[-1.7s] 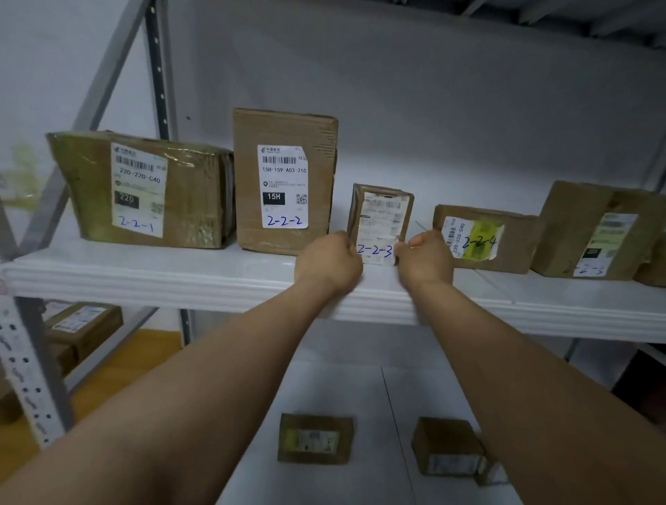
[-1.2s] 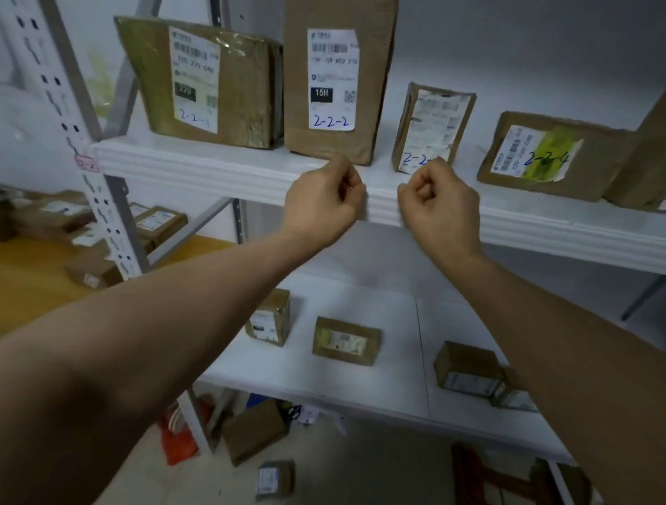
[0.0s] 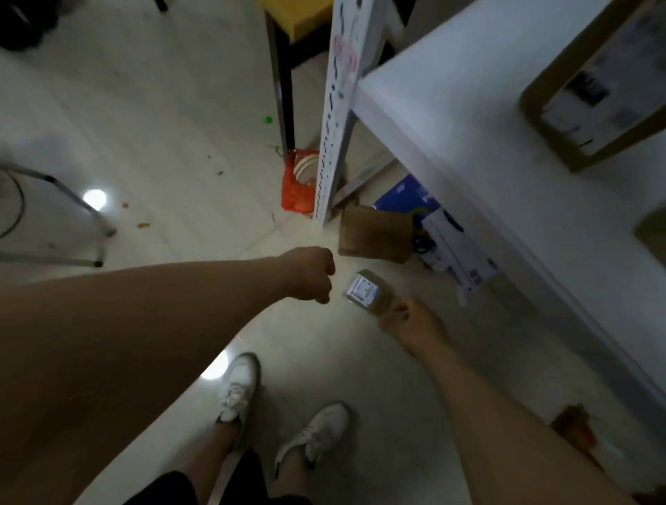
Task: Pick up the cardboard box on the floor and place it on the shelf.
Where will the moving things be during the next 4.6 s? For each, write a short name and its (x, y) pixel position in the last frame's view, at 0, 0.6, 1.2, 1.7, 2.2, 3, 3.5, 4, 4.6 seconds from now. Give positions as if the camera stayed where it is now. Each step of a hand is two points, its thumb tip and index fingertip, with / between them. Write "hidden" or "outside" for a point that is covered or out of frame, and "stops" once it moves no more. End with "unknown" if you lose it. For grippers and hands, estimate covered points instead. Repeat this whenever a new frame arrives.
small taped box labeled 2-3-3: (369, 293) (358, 291) (322, 295) (354, 238) hidden hidden hidden hidden hidden
left hand: (329, 297)/(331, 270) (313, 313)/(315, 301) (317, 312)/(306, 296) (305, 332)/(316, 170) unknown
right hand: (375, 321)/(385, 313) (350, 311)/(369, 276) (333, 299)/(325, 292) (335, 250)/(357, 229) unknown

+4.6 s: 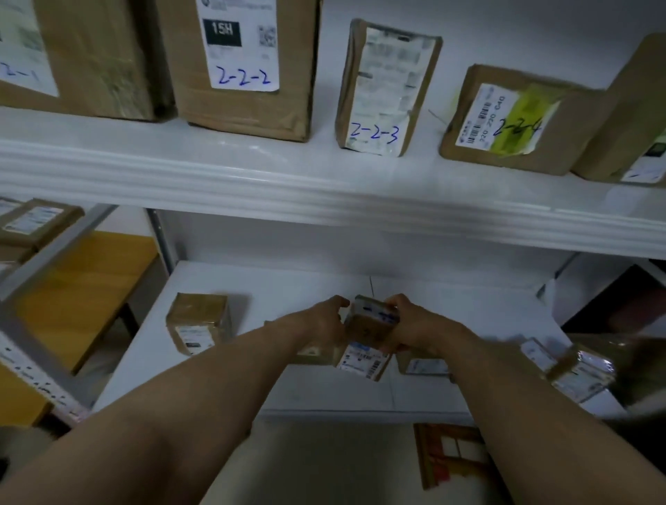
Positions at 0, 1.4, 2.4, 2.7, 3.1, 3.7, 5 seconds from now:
brown box with purple print labeled 2-1-3: (208, 440) (208, 440) (208, 440) (208, 440) (208, 440) (209, 473) outside
left hand: (350, 340)/(347, 303) (355, 355)/(354, 337) outside outside (177, 488)/(176, 490) (170, 480)/(177, 492) outside
right hand: (380, 354)/(382, 312) (378, 352)/(383, 318) (164, 490)/(162, 493) (194, 485)/(190, 488) (215, 460)/(223, 463) (226, 439)/(235, 447) (159, 489)/(165, 463)

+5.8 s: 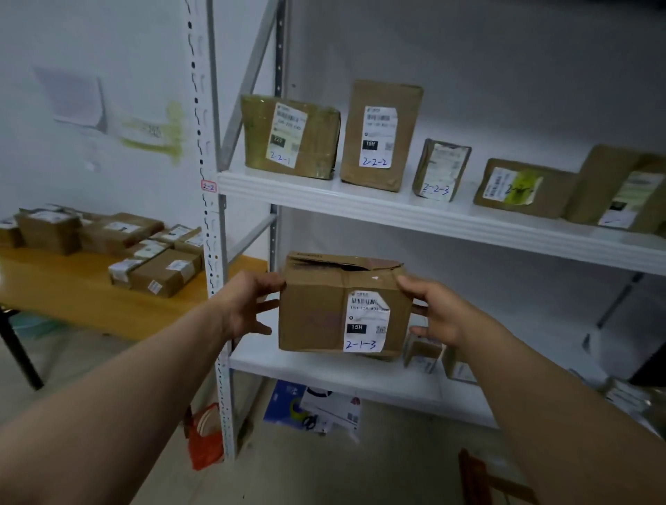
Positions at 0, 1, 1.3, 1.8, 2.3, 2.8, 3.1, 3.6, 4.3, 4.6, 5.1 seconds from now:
brown box with purple print labeled 2-1-3: (343, 307) (430, 194) (493, 109) outside outside outside outside outside outside outside outside
left hand: (283, 287)/(294, 281) (376, 207)/(360, 168) (432, 124)/(415, 75) outside outside outside outside outside outside outside outside
right hand: (394, 279)/(390, 286) (508, 145)/(516, 141) (617, 46)/(625, 53) outside outside outside outside outside outside outside outside

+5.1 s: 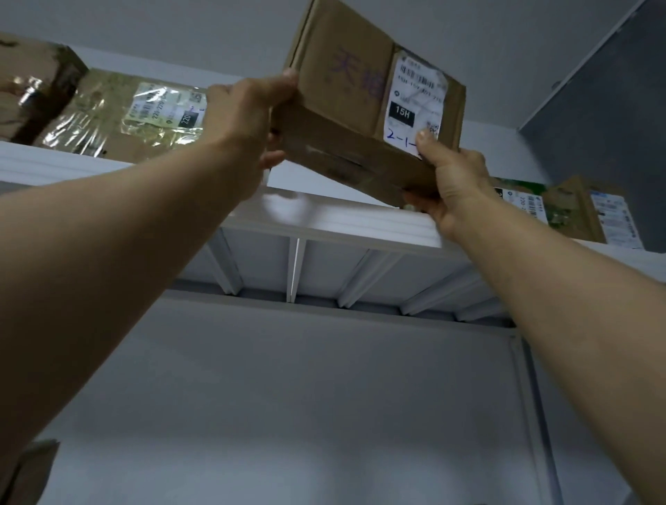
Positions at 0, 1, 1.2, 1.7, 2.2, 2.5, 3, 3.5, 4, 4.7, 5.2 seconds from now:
brown box with purple print labeled 2-1-3: (369, 104) (348, 169) stops
flat green-taped box labeled 2-1-4: (517, 200) (517, 200) (517, 200) (517, 200) (517, 200) (517, 200) (506, 207) (521, 211) (488, 203) (480, 201) (478, 199)
left hand: (293, 73)/(285, 93) (262, 166)/(275, 167) (250, 163)/(271, 159) (296, 169)/(311, 162) (288, 182)/(241, 125) (328, 180)/(311, 147) (475, 213)/(480, 172) (517, 206)/(516, 167) (565, 206)/(548, 184) (563, 216)/(541, 199) (463, 202)/(427, 204)
right hand: (414, 132)/(431, 150) (391, 180)/(425, 172) (389, 186)/(418, 180) (408, 196)/(411, 198) (426, 200)/(419, 203) (446, 194)/(435, 203) (563, 199)/(548, 189) (602, 216)/(633, 209) (610, 213)/(640, 221) (586, 220)/(615, 214) (483, 205)/(485, 207)

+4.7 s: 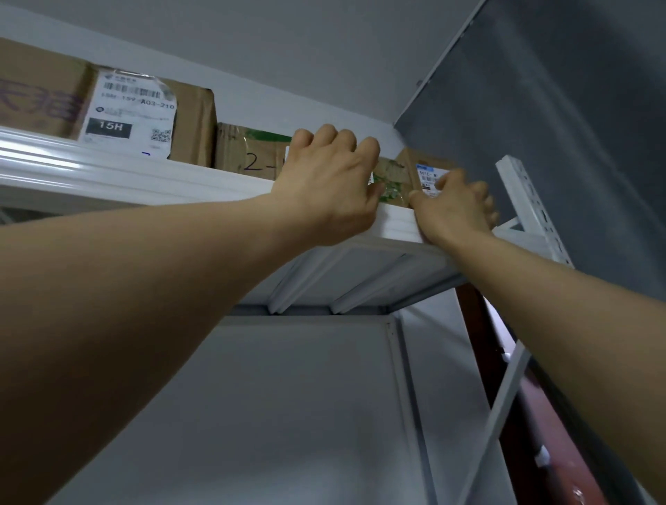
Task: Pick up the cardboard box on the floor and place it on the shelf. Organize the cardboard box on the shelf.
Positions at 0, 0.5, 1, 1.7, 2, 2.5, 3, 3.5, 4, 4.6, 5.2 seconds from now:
left hand: (380, 175)/(362, 157) (252, 150)/(220, 159) (251, 154)/(222, 184) outside outside unknown
right hand: (417, 188)/(444, 183) (295, 162)/(304, 168) (304, 161)/(307, 178) (123, 68)/(135, 97) outside unknown

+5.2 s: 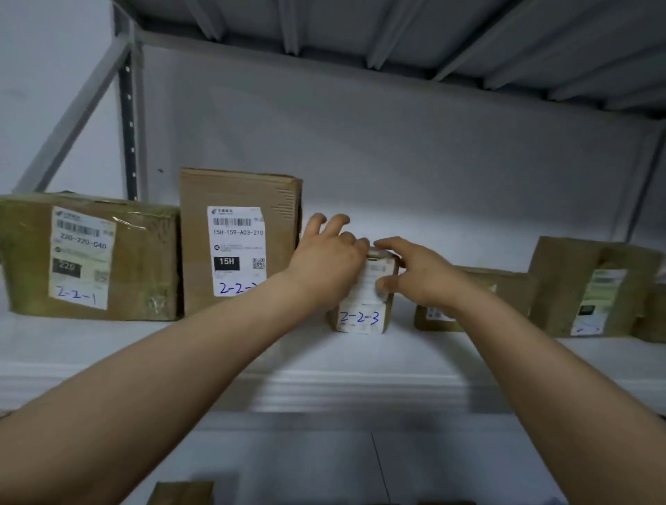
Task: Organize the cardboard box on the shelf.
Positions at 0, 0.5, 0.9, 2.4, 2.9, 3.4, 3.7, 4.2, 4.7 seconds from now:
small upright box labeled 2-2-3: (364, 292) (333, 292) (331, 291) (376, 283) (376, 283) (376, 283) (376, 283) (376, 283) hidden
low box with yellow-stained label 2-2-4: (484, 297) (484, 297) (484, 297) (418, 296) (434, 295) stops
square brown box labeled 2-2-5: (593, 288) (593, 288) (593, 288) (593, 288) (593, 288) (571, 294) (557, 293) (512, 285) (493, 284)
left hand: (348, 267)/(362, 237) (317, 273)/(324, 244) (309, 260)/(317, 242) (377, 274)/(380, 259) (489, 272)/(477, 235) (595, 271)/(564, 228) (573, 270)/(553, 235) (517, 266)/(501, 226) (497, 263)/(485, 224)
right hand: (378, 285)/(372, 244) (356, 279)/(344, 249) (349, 280)/(340, 247) (421, 284)/(408, 262) (486, 266)/(476, 239) (656, 272)/(651, 237) (633, 273)/(630, 242) (575, 264)/(573, 237) (565, 266)/(559, 236)

